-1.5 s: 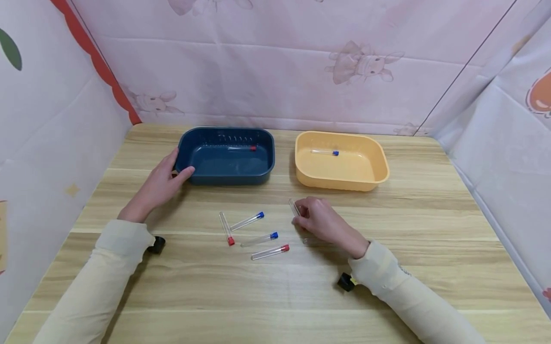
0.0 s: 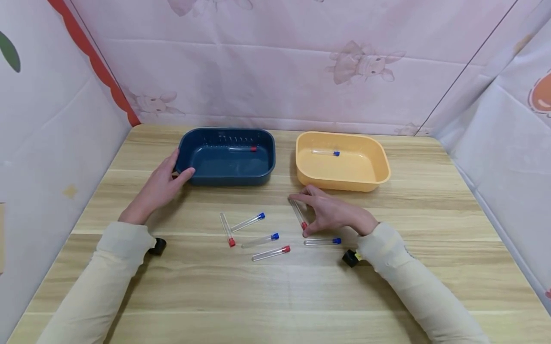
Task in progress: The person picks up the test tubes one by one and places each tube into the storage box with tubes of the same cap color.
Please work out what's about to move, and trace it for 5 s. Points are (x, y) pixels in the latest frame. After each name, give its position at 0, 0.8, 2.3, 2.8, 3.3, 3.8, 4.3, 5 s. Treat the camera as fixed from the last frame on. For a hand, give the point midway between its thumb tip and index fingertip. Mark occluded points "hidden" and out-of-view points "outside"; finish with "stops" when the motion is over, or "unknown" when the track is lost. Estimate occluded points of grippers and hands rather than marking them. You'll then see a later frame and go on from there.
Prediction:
clear test tube with red cap: (300, 214) (299, 214) (286, 204) (274, 184) (263, 163) (252, 151) (244, 146) (230, 147)
right hand: (291, 216) (291, 217) (279, 206) (268, 186) (257, 165) (245, 154) (237, 148) (223, 148)

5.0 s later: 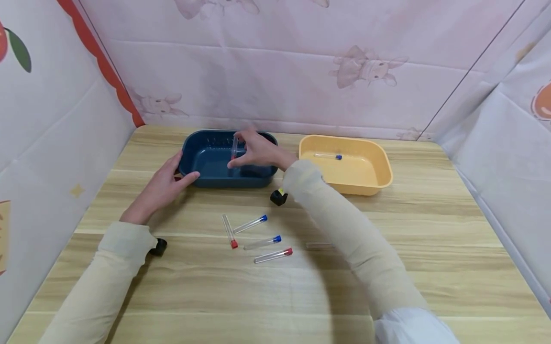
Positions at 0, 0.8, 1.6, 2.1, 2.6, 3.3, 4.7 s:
clear test tube with red cap: (234, 149) (224, 157) (224, 160) (224, 161) stops
right hand: (227, 150) (218, 158) (217, 160) (218, 159) (220, 159) (225, 149) (242, 158)

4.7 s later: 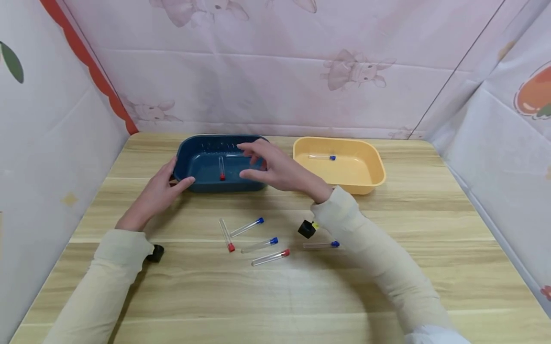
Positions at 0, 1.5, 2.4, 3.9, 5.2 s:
right hand: (236, 161) (275, 239) (274, 255) (262, 257) (259, 261)

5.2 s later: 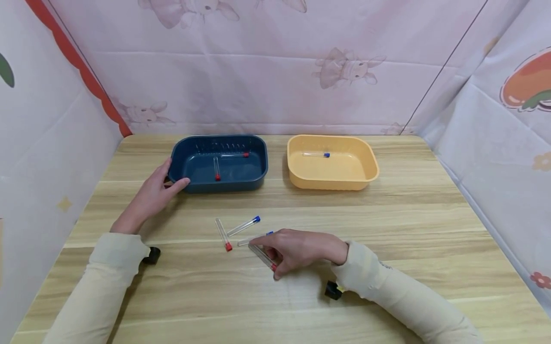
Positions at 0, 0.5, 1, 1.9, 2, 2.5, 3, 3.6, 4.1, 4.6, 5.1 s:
clear test tube with red cap: (264, 257) (263, 258) (263, 259) (261, 259) (261, 259) (258, 260) (257, 263) (255, 262) (255, 263) (255, 266) (256, 250)

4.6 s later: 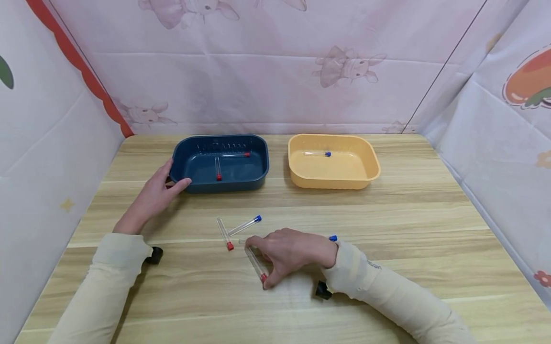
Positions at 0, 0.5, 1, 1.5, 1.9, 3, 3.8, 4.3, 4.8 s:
clear test tube with red cap: (257, 265) (257, 249) (259, 205) (253, 174) (248, 160) (232, 152) (228, 163) stops
right hand: (251, 266) (254, 250) (255, 207) (249, 177) (244, 163) (227, 153) (222, 161) stops

